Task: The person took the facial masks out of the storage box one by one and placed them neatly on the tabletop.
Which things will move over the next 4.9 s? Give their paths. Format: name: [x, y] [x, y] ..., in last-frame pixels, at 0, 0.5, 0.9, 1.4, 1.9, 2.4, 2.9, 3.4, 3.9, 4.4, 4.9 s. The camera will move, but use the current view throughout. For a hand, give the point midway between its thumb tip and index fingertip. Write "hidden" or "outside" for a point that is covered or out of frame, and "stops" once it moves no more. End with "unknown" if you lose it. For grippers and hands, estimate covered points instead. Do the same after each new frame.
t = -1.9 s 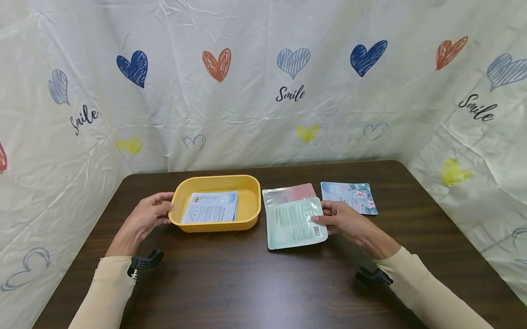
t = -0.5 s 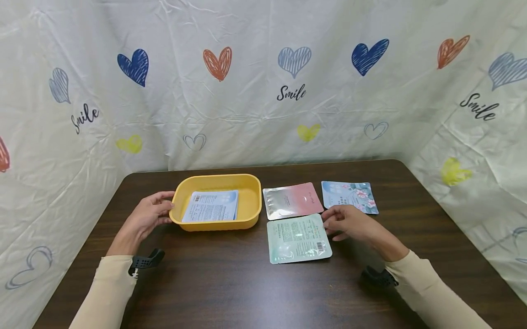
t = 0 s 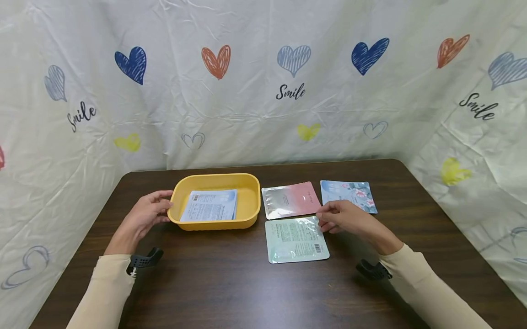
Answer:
right hand: [324, 218] [303, 206] [277, 194] [253, 187] [236, 190] [229, 194] [228, 194] [232, 187] stops

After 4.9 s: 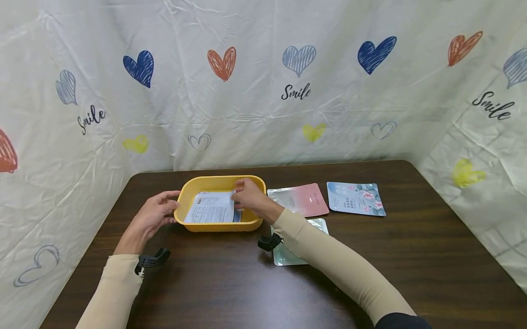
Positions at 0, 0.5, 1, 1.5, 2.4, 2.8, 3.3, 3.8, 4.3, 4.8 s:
pale blue mask packet with printed text: [211, 207] [210, 205] [211, 204] [219, 199] [251, 194] [266, 196] [295, 202] [320, 214] [342, 224] [359, 229]
right hand: [239, 190] [230, 198] [229, 199] [242, 193] [276, 188] [294, 190] [322, 196] [349, 205] [372, 214] [389, 219]

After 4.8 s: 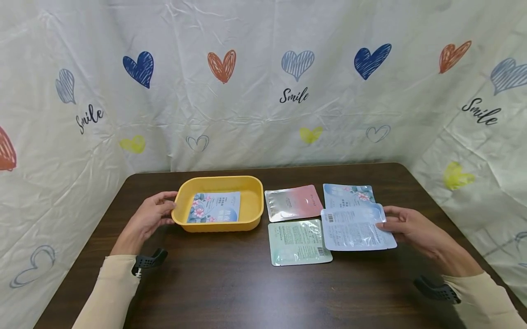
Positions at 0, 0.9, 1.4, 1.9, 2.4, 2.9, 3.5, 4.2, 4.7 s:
pale blue mask packet with printed text: [357, 228] [366, 235] stops
right hand: [384, 219] [392, 218] [362, 203] [331, 198] [304, 191] [282, 184] [255, 186] [231, 189] [228, 190]

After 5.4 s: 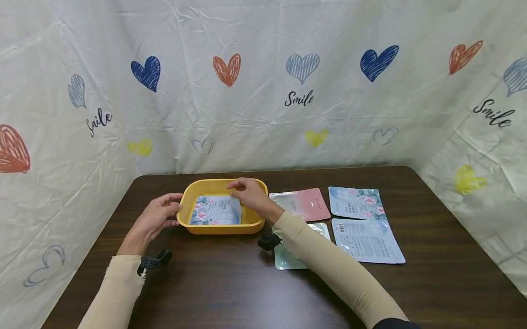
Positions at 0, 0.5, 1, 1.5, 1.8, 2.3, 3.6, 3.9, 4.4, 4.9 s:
blue floral facial mask packet: [216, 210] [216, 211] [217, 211] [215, 208] [214, 208] [218, 203] [260, 202] [269, 209] [285, 224] [296, 243]
right hand: [236, 192] [239, 194] [238, 197] [234, 204] [233, 208] [237, 197] [286, 197] [296, 203] [312, 217] [324, 234]

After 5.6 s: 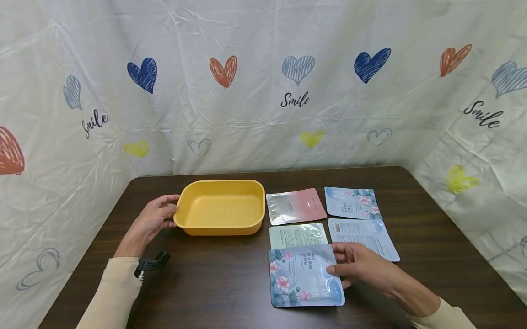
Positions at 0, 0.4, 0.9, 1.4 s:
blue floral facial mask packet: [306, 276] [308, 292] [308, 302] [309, 302]
right hand: [331, 262] [333, 276] [333, 286] [333, 284]

